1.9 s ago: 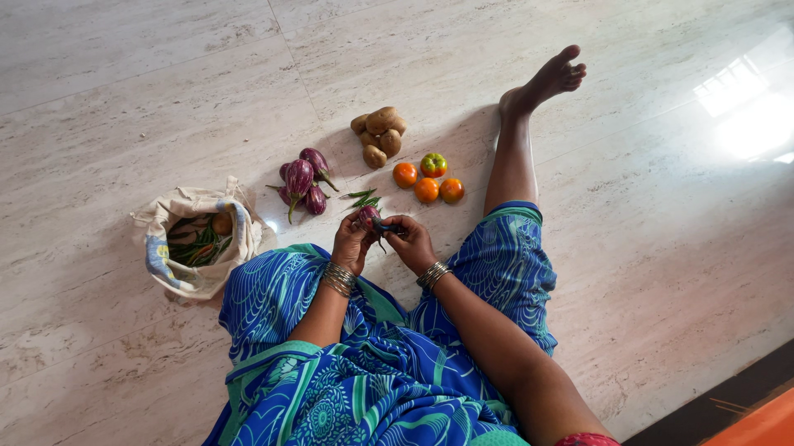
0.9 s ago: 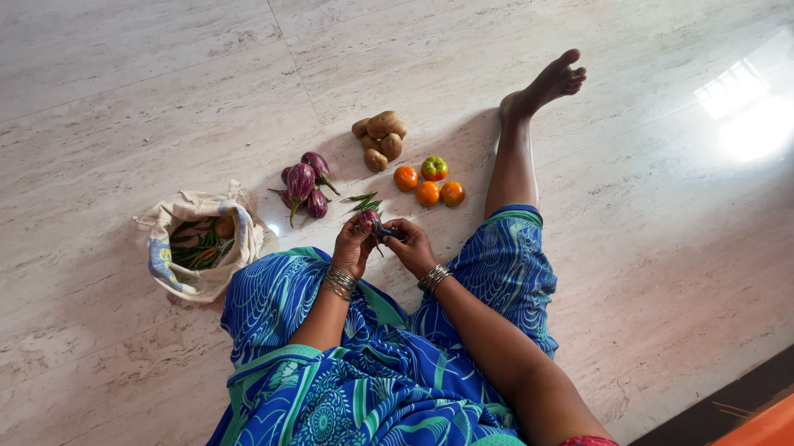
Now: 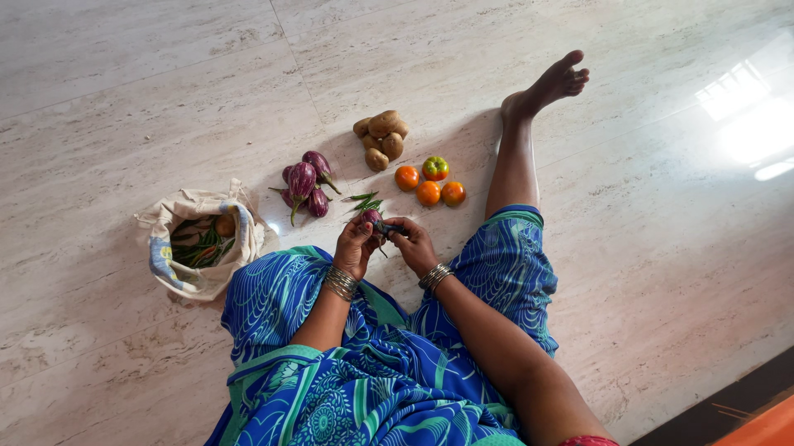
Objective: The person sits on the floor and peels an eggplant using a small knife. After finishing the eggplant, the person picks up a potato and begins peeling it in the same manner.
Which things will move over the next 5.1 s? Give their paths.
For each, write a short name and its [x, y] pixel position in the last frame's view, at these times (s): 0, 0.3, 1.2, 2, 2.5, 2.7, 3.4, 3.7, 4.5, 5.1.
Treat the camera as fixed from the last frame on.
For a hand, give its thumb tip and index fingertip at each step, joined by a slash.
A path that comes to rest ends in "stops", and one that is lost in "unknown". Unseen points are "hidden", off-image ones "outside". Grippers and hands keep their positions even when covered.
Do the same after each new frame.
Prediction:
left hand: [369, 222]/[373, 213] [369, 223]/[365, 216] [368, 223]/[364, 214] [379, 230]/[376, 217] [372, 225]/[368, 216] [377, 228]/[373, 218] [373, 226]/[370, 216] [370, 223]/[366, 213] [375, 230]/[373, 216] [385, 240]/[381, 220]

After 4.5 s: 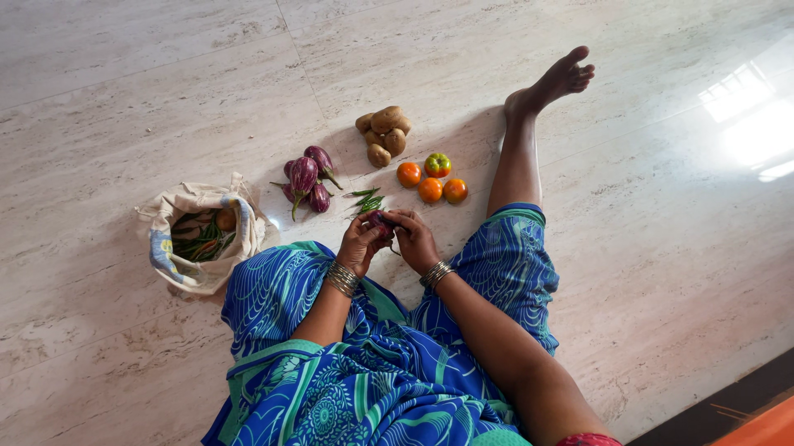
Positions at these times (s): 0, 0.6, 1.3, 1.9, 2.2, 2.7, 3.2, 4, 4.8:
small dark-handled knife: [392, 222] [401, 225] [391, 231] [408, 219] [398, 226] [401, 223] [397, 224] [406, 219] [392, 230]
left hand: [378, 228]/[377, 213] [388, 237]/[385, 217] [376, 229]/[366, 210] [390, 239]/[390, 214] [379, 228]/[374, 206] [385, 234]/[382, 210] [378, 223]/[378, 204] [388, 234]/[393, 217] [374, 220]/[376, 208]
right hand: [398, 231]/[384, 215] [403, 226]/[396, 217] [390, 237]/[385, 224] [406, 219]/[400, 210] [395, 230]/[387, 216] [401, 225]/[391, 213] [395, 226]/[387, 212] [405, 219]/[397, 211] [391, 231]/[383, 222]

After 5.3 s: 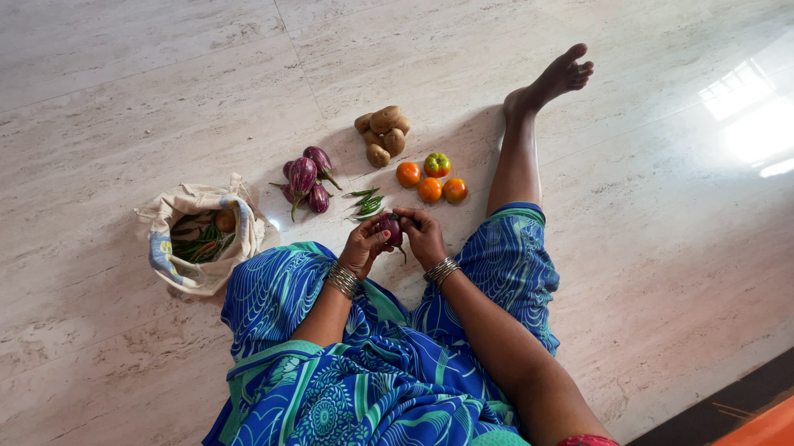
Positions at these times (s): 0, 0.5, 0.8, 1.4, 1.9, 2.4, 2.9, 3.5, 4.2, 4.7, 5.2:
small purple eggplant: [391, 229] [377, 220] [391, 230] [374, 218] [393, 233] [373, 218] [392, 235] [373, 220] [374, 221] [390, 232] [375, 220]
small dark-handled knife: [404, 219] [393, 226] [407, 219] [390, 227] [407, 220] [389, 229] [405, 222] [391, 229] [392, 227] [403, 221] [391, 228]
left hand: [387, 232]/[388, 214] [375, 225]/[374, 208] [386, 236]/[389, 216] [374, 224]/[371, 207] [390, 239]/[392, 219] [375, 227]/[369, 209] [391, 241]/[391, 220] [376, 227]/[372, 209] [376, 226]/[372, 208] [390, 238]/[391, 219] [378, 226]/[373, 211]
right hand: [402, 221]/[396, 212] [393, 232]/[387, 222] [406, 223]/[401, 215] [390, 234]/[386, 223] [405, 223]/[400, 212] [388, 236]/[383, 224] [404, 222]/[397, 214] [391, 232]/[384, 222] [391, 231]/[383, 220] [402, 220]/[395, 214] [390, 232]/[381, 218]

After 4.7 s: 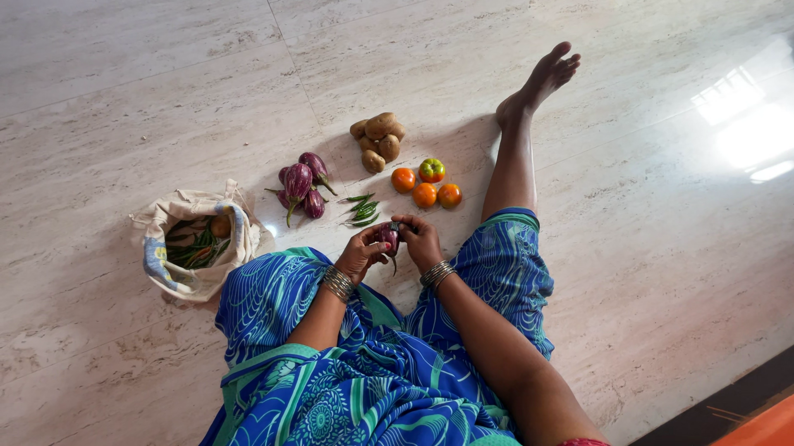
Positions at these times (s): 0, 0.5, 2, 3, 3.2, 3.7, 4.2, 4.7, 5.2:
small purple eggplant: [388, 238] [373, 226] [385, 235] [384, 231] [392, 241] [375, 226] [384, 231] [378, 225] [388, 238]
left hand: [388, 244]/[390, 225] [376, 232]/[372, 216] [380, 238]/[379, 219] [380, 234]/[381, 218] [388, 243]/[391, 225] [373, 230]/[372, 212] [381, 235]/[379, 218] [377, 230]/[374, 214] [387, 239]/[387, 222]
right hand: [400, 226]/[393, 220] [388, 237]/[379, 223] [400, 228]/[392, 221] [400, 228]/[394, 220] [404, 225]/[399, 218] [393, 235]/[384, 225] [401, 232]/[394, 223] [391, 237]/[386, 227] [402, 226]/[397, 220]

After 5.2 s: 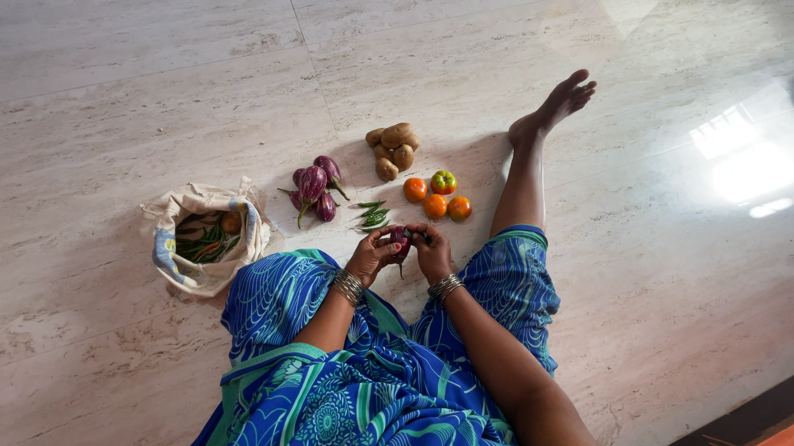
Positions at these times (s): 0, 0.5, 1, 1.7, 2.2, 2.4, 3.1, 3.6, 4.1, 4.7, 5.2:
small purple eggplant: [398, 244] [388, 229] [397, 240] [384, 229] [402, 244] [395, 237] [407, 241] [398, 236] [401, 237] [392, 228] [408, 239]
small dark-handled knife: [416, 235] [403, 240] [414, 237] [399, 243] [417, 234] [411, 238] [421, 233] [408, 235] [415, 236] [407, 240] [422, 234]
left hand: [397, 245]/[397, 228] [388, 235]/[386, 219] [396, 243]/[397, 225] [384, 234]/[380, 216] [402, 249]/[401, 227] [396, 241]/[394, 222] [406, 250]/[406, 226] [396, 238]/[396, 221] [402, 242]/[400, 225] [392, 235]/[392, 215] [405, 245]/[404, 223]
right hand: [413, 234]/[408, 227] [404, 242]/[395, 231] [414, 238]/[407, 229] [401, 249]/[393, 234] [415, 234]/[410, 225] [410, 239]/[405, 227] [421, 232]/[416, 224] [412, 241]/[407, 232] [417, 238]/[414, 230] [407, 243]/[401, 233] [422, 235]/[418, 228]

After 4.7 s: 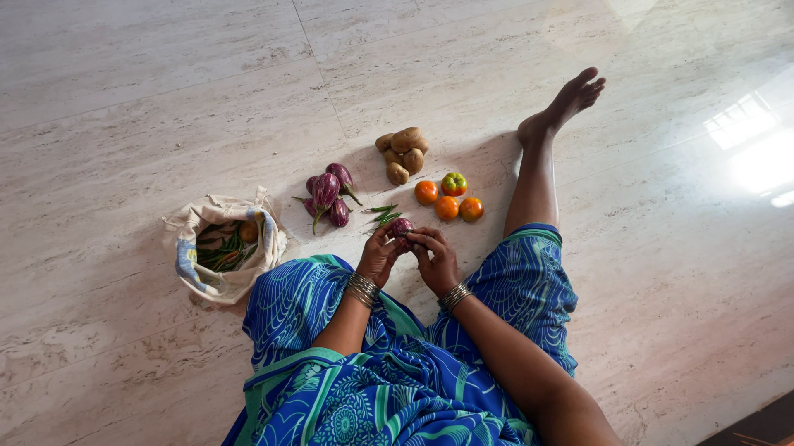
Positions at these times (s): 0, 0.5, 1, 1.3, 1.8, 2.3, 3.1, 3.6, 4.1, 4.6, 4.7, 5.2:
small purple eggplant: [401, 230] [417, 241] [403, 234] [402, 230] [419, 246] [403, 229] [420, 246] [403, 231] [416, 244] [408, 238] [407, 237] [398, 229]
small dark-handled knife: [416, 243] [430, 236] [418, 242] [418, 245] [434, 235] [419, 245] [436, 234] [419, 244] [433, 238] [424, 238] [422, 240] [416, 245]
left hand: [401, 238]/[400, 218] [414, 247]/[413, 226] [403, 238]/[403, 221] [399, 234]/[396, 218] [414, 247]/[418, 231] [400, 234]/[399, 218] [416, 249]/[417, 232] [405, 239]/[400, 222] [416, 248]/[414, 229] [410, 242]/[407, 225] [407, 241]/[404, 223] [399, 234]/[395, 220]
right hand: [416, 245]/[410, 235] [431, 237]/[427, 230] [419, 246]/[412, 235] [417, 247]/[409, 238] [435, 235]/[429, 228] [416, 249]/[411, 241] [433, 236]/[432, 230] [418, 250]/[412, 241] [432, 242]/[429, 233] [426, 246]/[419, 230] [424, 248]/[416, 231] [418, 249]/[411, 236]

